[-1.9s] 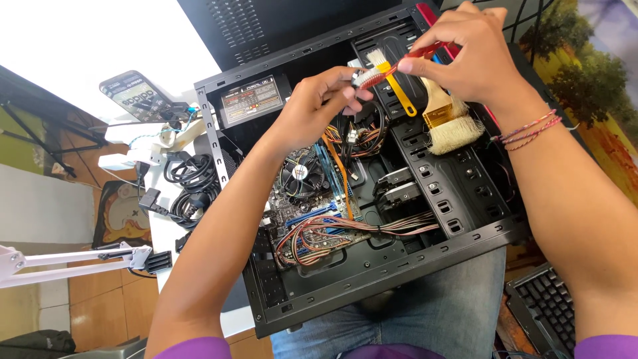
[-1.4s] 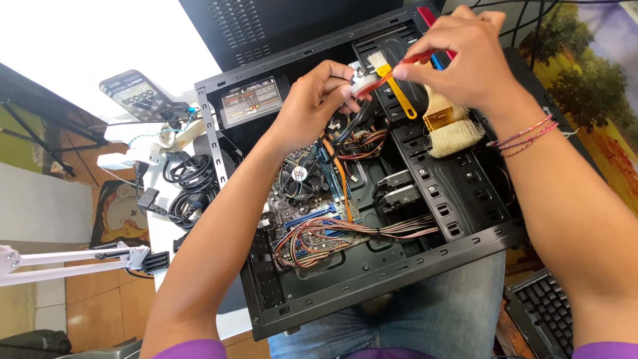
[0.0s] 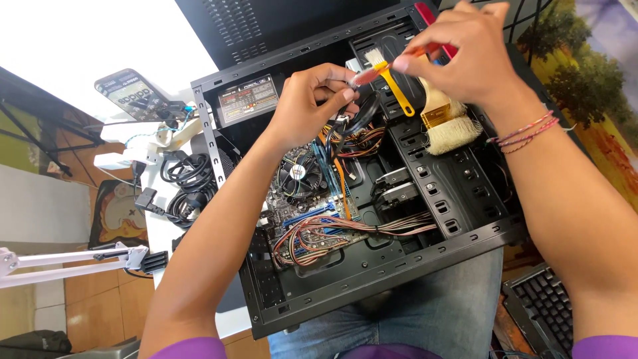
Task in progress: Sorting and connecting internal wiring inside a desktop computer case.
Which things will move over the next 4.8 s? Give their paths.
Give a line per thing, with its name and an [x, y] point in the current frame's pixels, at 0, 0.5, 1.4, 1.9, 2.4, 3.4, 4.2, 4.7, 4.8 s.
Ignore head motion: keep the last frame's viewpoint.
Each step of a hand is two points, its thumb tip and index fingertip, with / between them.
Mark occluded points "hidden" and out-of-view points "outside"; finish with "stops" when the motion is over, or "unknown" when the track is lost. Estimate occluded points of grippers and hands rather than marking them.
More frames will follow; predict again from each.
red toothbrush: [397, 62] [400, 59] [402, 58] [398, 60] [391, 64] [416, 55] [410, 53] [404, 41] [404, 41]
small yellow brush: [392, 84] [392, 84] [392, 84] [392, 84] [392, 84] [392, 84] [390, 72] [387, 66] [386, 50]
right hand: [405, 72]/[416, 63] [408, 69]/[419, 60] [416, 68]/[426, 57] [398, 66]/[412, 58] [394, 68]/[410, 67] [423, 74]/[420, 59] [388, 84]/[403, 76] [390, 78]/[402, 72] [394, 58]/[405, 55]

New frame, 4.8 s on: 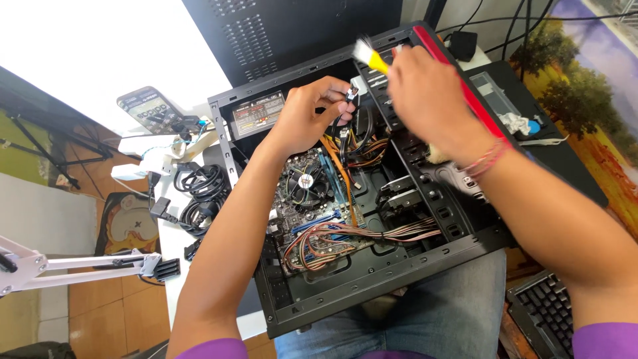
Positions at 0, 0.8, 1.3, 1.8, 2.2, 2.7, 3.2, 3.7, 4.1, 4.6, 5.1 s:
small yellow brush: [385, 68] [371, 102] [379, 92] [378, 89] [378, 92] [388, 84] [388, 87] [385, 88] [389, 86] [395, 81] [410, 71]
black cable bundle with connectors: [350, 102] [352, 111] [353, 110] [352, 112] [349, 117] [355, 116] [356, 115] [355, 112] stops
left hand: [345, 104]/[349, 90] [345, 109]/[353, 98] [347, 113]/[354, 100] [344, 114]/[356, 90] [342, 117]/[357, 94] [352, 119]/[356, 102] [354, 124]/[353, 97] [353, 118]/[352, 83] [354, 117]/[352, 77] [353, 117]/[355, 67] [353, 116]/[357, 67]
right hand: [392, 75]/[403, 72] [376, 103]/[376, 100] [383, 94]/[380, 90] [386, 91]/[380, 89] [387, 90]/[378, 87] [394, 77]/[390, 80] [396, 81]/[389, 81] [395, 88]/[389, 86] [400, 81]/[393, 83] [404, 73]/[397, 80] [419, 56]/[407, 71]

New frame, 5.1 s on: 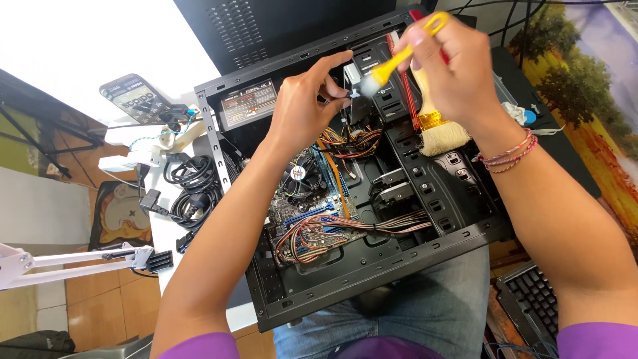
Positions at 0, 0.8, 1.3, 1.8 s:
small yellow brush: [403, 55] [404, 52] [390, 53] [386, 58]
black cable bundle with connectors: [352, 98] [352, 99] [347, 90] [344, 87]
left hand: [344, 103]/[348, 50] [345, 103]/[352, 56] [343, 95]/[337, 52] [340, 91]/[333, 51]
right hand: [412, 39]/[401, 55] [422, 27]/[406, 48] [405, 46]/[393, 49] [398, 54]/[387, 53]

